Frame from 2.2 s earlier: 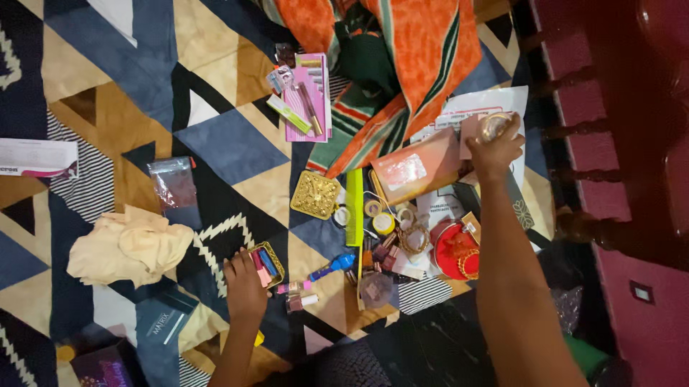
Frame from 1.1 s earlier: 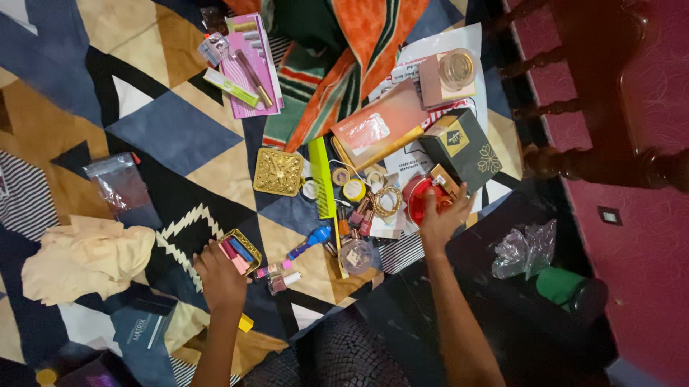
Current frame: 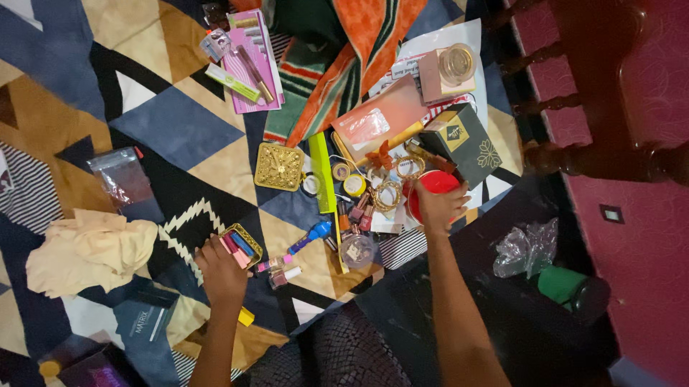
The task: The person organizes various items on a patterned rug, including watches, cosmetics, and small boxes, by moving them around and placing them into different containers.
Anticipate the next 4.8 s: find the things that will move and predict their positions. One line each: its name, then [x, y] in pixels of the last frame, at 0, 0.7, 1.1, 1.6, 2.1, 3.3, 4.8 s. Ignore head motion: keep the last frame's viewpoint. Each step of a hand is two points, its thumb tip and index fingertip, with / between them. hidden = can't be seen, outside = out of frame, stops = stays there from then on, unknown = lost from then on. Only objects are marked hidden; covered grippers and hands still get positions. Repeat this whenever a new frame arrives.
red round tin lid: [436, 195] [356, 238] [254, 243] [265, 240] [270, 238] [253, 255] [227, 288]
round red tin base: [435, 199] [352, 241] [246, 249] [255, 245] [258, 241] [235, 260] [247, 252]
gold box of lipsticks: [239, 247] [213, 304] [168, 333] stops
left hand: [247, 268]/[212, 235] [222, 290]/[203, 266] [240, 257]/[241, 231] [240, 251]/[249, 238] [256, 247]/[254, 229] [248, 239]/[239, 222] [233, 224]/[204, 241]
right hand: [415, 182]/[468, 183] [340, 239]/[384, 204] [228, 249]/[269, 205] [221, 244]/[270, 207] [248, 229]/[297, 202] [252, 258]/[270, 214] [236, 287]/[223, 268]

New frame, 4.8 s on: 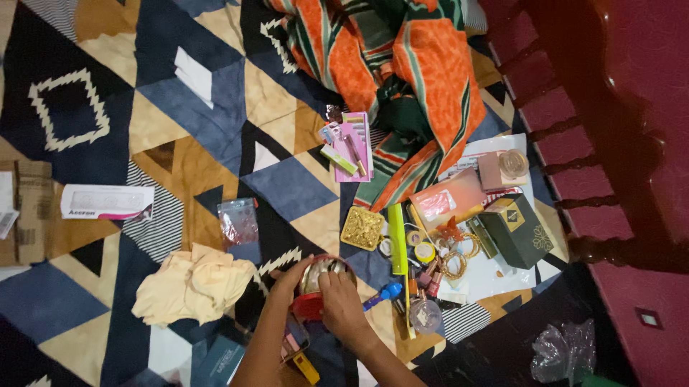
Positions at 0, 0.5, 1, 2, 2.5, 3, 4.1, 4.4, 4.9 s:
red round tin lid: [312, 305] [329, 227] [308, 194] stops
round red tin base: [325, 279] [328, 253] stops
gold box of lipsticks: [292, 341] [292, 341] [281, 313] [293, 311] [308, 308] [319, 303] [331, 302] stops
bunch of gold bangles: [458, 260] [458, 260] [458, 260] [458, 260] [458, 260] [458, 260] [458, 246] [472, 260] [468, 254]
small clear round container: [425, 316] [425, 316] [425, 316] [425, 316] [429, 293] [449, 312] [405, 301] stops
left hand: [311, 255]/[274, 271] [277, 275]/[280, 281] [279, 304]/[277, 292] [279, 306]/[278, 294] [282, 306]/[279, 294] [284, 305]/[280, 290] [295, 307]/[292, 303] stops
right hand: [324, 303]/[321, 281] [337, 245]/[344, 238] [330, 261]/[323, 248] [362, 302]/[363, 281] [392, 294]/[410, 277] [431, 306]/[462, 303] [451, 251]/[457, 242] [471, 262]/[475, 263] [461, 273]/[475, 257]

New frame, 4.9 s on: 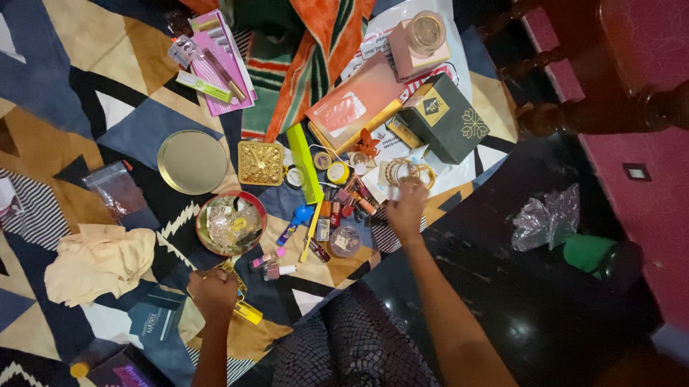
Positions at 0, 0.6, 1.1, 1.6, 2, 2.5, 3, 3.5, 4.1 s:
black box lid with gold emblem: [447, 118] [447, 118] [447, 118] [436, 113] [440, 112] [520, 150] [509, 204] [512, 177] [500, 138]
left hand: [230, 277]/[224, 275] [229, 276]/[223, 277] [230, 277]/[222, 276] [230, 280]/[223, 282] [230, 280]/[224, 283] [229, 279]/[224, 275] [244, 283]/[230, 265] [271, 287]/[251, 274] [311, 276]/[298, 268]
right hand: [394, 199]/[405, 178] [392, 182]/[387, 166] [398, 150]/[403, 125] [409, 140]/[445, 98] [433, 140]/[466, 82] [525, 152]/[516, 142] [521, 204]/[515, 200] [498, 171]/[552, 184] [494, 123]/[538, 125]

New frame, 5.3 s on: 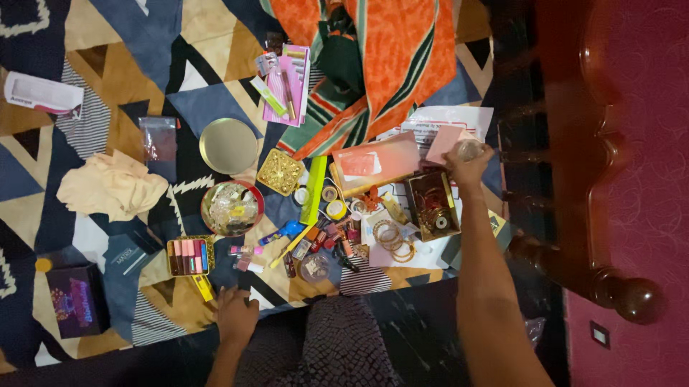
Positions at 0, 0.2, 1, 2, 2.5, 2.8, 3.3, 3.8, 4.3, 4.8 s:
pink box with round gold top: [455, 148] [454, 147] [447, 132] stops
black Happy Birthday box: [78, 300] [78, 300] [78, 300] [78, 300] [78, 300] [78, 300] [82, 284] [110, 280] [120, 285] [134, 287]
left hand: [254, 301]/[248, 294] [256, 298]/[250, 289] [250, 299]/[245, 294] [179, 287]/[168, 274] [149, 262]/[122, 234] [153, 254]/[127, 234] [126, 289]/[70, 281] [150, 292]/[94, 284] [152, 293]/[100, 285] [169, 259]/[131, 242]
right hand: [445, 154]/[475, 142] [436, 157]/[476, 140] [357, 170]/[350, 149] [288, 240]/[291, 214] [239, 243]/[235, 218] [249, 246]/[244, 224] [246, 249]/[235, 226] [237, 252]/[236, 226] [252, 251]/[248, 221] [261, 247]/[252, 216]

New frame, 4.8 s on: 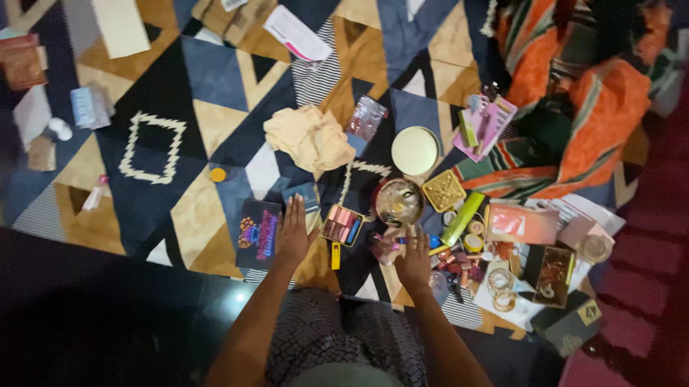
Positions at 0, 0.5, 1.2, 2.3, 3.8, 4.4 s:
ornate gold square lid: [444, 190] [444, 190] [444, 190] [474, 178] [361, 224] [361, 224]
teal Matrix box: [301, 198] [316, 199] stops
left hand: [320, 228]/[300, 197] [309, 225]/[302, 194] [310, 224]/[302, 194] [317, 239]/[306, 197] [338, 249]/[333, 224] [334, 240]/[332, 227]
right hand: [401, 257]/[410, 226] [404, 235]/[403, 219] [406, 232]/[408, 217] [450, 195]/[489, 174] [367, 211]/[371, 198] [401, 183]/[401, 177]

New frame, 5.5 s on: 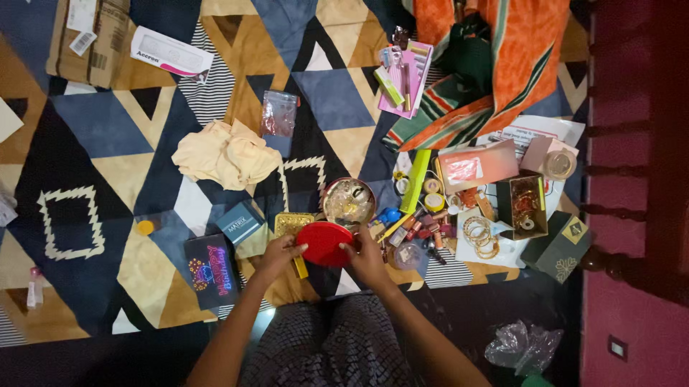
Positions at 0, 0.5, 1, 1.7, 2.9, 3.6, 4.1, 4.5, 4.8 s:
red round tin lid: [324, 244] [350, 233] [347, 212] [343, 209] [335, 204] [341, 195] stops
small tube with pink cap: [349, 236] [349, 236] [349, 236] [349, 236] [349, 236] [348, 243] [337, 239] [337, 222] [337, 222]
left hand: [306, 246]/[303, 239] [332, 234]/[322, 229] [332, 224]/[320, 207] [322, 220]/[318, 226] [311, 217]/[308, 219] [303, 265]/[284, 238] [302, 279]/[289, 251] [302, 285]/[290, 258] [293, 290]/[282, 263]
right hand: [341, 245]/[349, 234] [366, 226]/[376, 221] [368, 212]/[374, 203] [361, 203]/[366, 195] [354, 198]/[359, 192] [362, 251]/[361, 239] [357, 246]/[354, 236] [349, 244]/[356, 236] [347, 252]/[350, 249]

